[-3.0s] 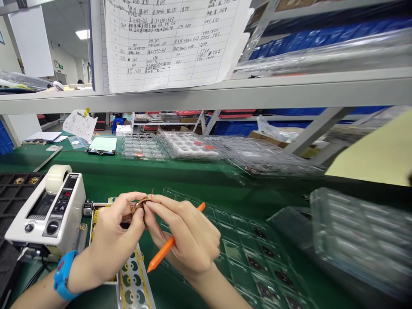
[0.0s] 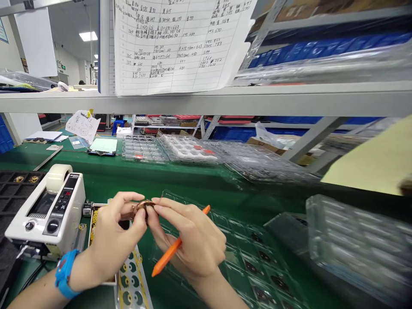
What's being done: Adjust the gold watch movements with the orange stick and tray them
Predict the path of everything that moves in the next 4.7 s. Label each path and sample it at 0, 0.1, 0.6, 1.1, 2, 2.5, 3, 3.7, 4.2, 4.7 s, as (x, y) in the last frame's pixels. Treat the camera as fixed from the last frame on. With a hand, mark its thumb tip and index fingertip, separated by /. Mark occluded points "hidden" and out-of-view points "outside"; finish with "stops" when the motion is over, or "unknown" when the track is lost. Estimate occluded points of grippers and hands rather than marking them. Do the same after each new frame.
orange stick: (178, 244) (177, 238) (179, 239) (175, 234) (171, 215) hidden hidden (186, 216) (181, 216) (180, 214)
gold watch case: (144, 207) (140, 206) (135, 211) (134, 210) (137, 200) hidden hidden (152, 217) (148, 216) (147, 215)
left hand: (146, 212)/(146, 205) (145, 206)/(140, 204) (146, 215)/(140, 208) (145, 217)/(139, 209) (135, 200)/(144, 192) (26, 264)/(53, 268) (37, 256)/(38, 275) (146, 215)/(137, 235) (142, 213)/(134, 231) (140, 209)/(132, 226)
right hand: (150, 207)/(149, 210) (150, 208)/(153, 208) (149, 212)/(144, 221) (147, 209)/(156, 231) (143, 199)/(143, 218) unknown

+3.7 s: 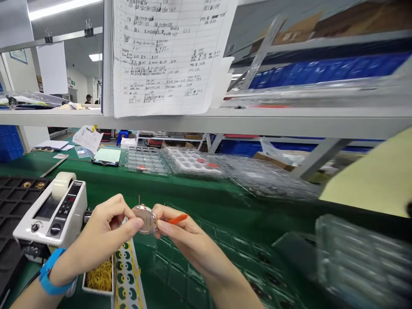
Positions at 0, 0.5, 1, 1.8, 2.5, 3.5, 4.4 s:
orange stick: (174, 221) (170, 221) (169, 219) (170, 224) (157, 219) (173, 190) (174, 216)
gold watch case: (144, 220) (140, 217) (139, 217) (138, 221) (131, 228) (149, 191) (149, 191)
gold watch case: (26, 185) (26, 185) (26, 185) (26, 185) (26, 185) hidden (123, 192)
left hand: (139, 219)/(132, 236) (137, 217)/(130, 233) (136, 214)/(128, 229) (142, 226)/(151, 219) (108, 256)/(109, 212) unknown
right hand: (155, 217)/(158, 236) (152, 216)/(158, 236) (152, 216)/(157, 236) (152, 221)/(151, 239) (136, 218)/(134, 231) (159, 182)/(157, 196) (155, 209)/(142, 210)

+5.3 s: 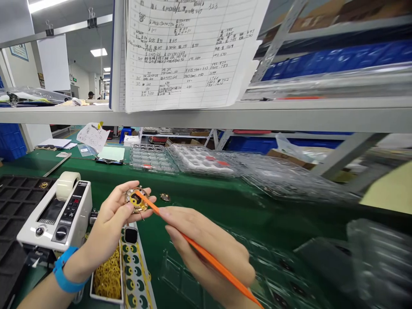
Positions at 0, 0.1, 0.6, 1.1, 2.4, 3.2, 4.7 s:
orange stick: (193, 245) (194, 241) (188, 256) (202, 241) (129, 222) outside (182, 242)
gold watch case: (137, 200) (139, 201) (134, 203) (136, 214) (112, 184) (135, 195) (140, 200)
small dark round disc: hidden hidden hidden hidden hidden outside (155, 212)
left hand: (134, 199)/(140, 183) (137, 201)/(142, 185) (144, 202)/(143, 192) (147, 215)/(145, 211) (119, 194)/(116, 170) (140, 203)/(138, 177) (148, 218)/(157, 225)
right hand: (168, 225)/(153, 220) (167, 222)/(153, 217) (168, 230)/(147, 222) (178, 221)/(169, 237) (125, 221)/(127, 230) outside (159, 215)/(149, 224)

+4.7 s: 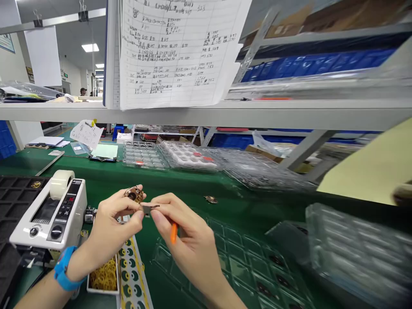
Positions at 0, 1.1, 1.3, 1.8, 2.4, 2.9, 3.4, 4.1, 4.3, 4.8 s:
orange stick: (174, 232) (194, 216) (192, 213) (188, 212) (175, 219) (174, 214) (190, 267) (178, 242) stops
gold watch case: (135, 196) (151, 207) (151, 207) (151, 207) (144, 205) (147, 210) (139, 211) (144, 213) stops
left hand: (142, 212)/(150, 218) (149, 216)/(154, 189) (150, 218)/(155, 190) (161, 215)/(158, 191) (157, 208)/(152, 197) (153, 208)/(148, 205) (147, 212)/(139, 212) (155, 217)/(149, 205) stops
right hand: (153, 208)/(144, 217) (159, 206)/(156, 215) (157, 205)/(156, 215) (157, 203)/(156, 213) (151, 204)/(152, 212) (150, 205)/(153, 217) (155, 220)/(151, 223) (153, 209)/(150, 213) stops

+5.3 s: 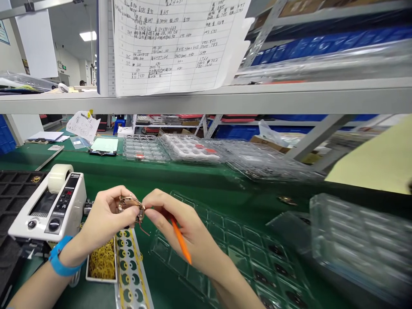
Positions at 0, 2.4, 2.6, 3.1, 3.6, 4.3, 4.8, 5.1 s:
orange stick: (178, 234) (201, 211) (177, 201) (181, 206) (178, 204) (181, 207) (164, 206) (159, 205)
gold watch case: (131, 207) (161, 194) (146, 200) (150, 209) (146, 207) (148, 210) (132, 216) (144, 202)
left hand: (144, 210)/(135, 209) (56, 242)/(57, 258) (103, 227)/(96, 250) (143, 206)/(132, 224) (140, 204)/(130, 221) (131, 200)/(139, 201) (154, 227)/(152, 206) (129, 234)/(124, 194)
right hand: (146, 207)/(142, 216) (171, 203)/(165, 202) (160, 198)/(157, 207) (164, 201)/(159, 219) (160, 199)/(157, 218) (162, 203)/(155, 221) (143, 206)/(139, 218) (150, 197)/(136, 198)

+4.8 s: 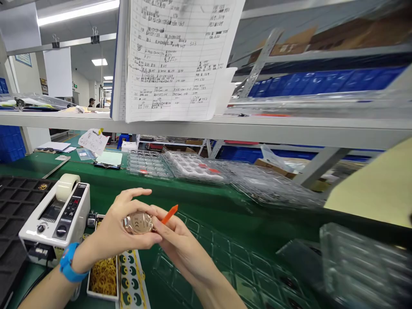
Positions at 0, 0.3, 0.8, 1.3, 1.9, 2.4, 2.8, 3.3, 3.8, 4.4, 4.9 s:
orange stick: (167, 216) (162, 216) (136, 191) (162, 184) (181, 200) (212, 229) (194, 236) (171, 246) (188, 235) (165, 242) (222, 229)
gold watch case: (138, 223) (149, 212) (134, 201) (145, 198) stops
gold watch case: (42, 186) (42, 186) (42, 186) (52, 177) (66, 163) (132, 193) (132, 192) (126, 192) (138, 201) (133, 201) (138, 209)
left hand: (158, 238)/(157, 217) (134, 241)/(131, 204) (36, 183)/(34, 180) (51, 186)/(50, 183) (64, 162)/(64, 164) (130, 190)/(133, 177) (130, 197)/(133, 183) (126, 191)/(126, 178) (142, 201)/(139, 186) (136, 200)/(138, 187) (151, 211)/(146, 200)
right hand: (149, 214)/(144, 227) (155, 208)/(141, 209) (129, 194)/(132, 197) (151, 187)/(150, 195) (177, 185)/(165, 200) (189, 217)/(178, 217) (167, 221)/(157, 217) (158, 234)/(141, 235) (163, 222)/(160, 211) (154, 231)/(140, 226) (199, 212)/(179, 204)

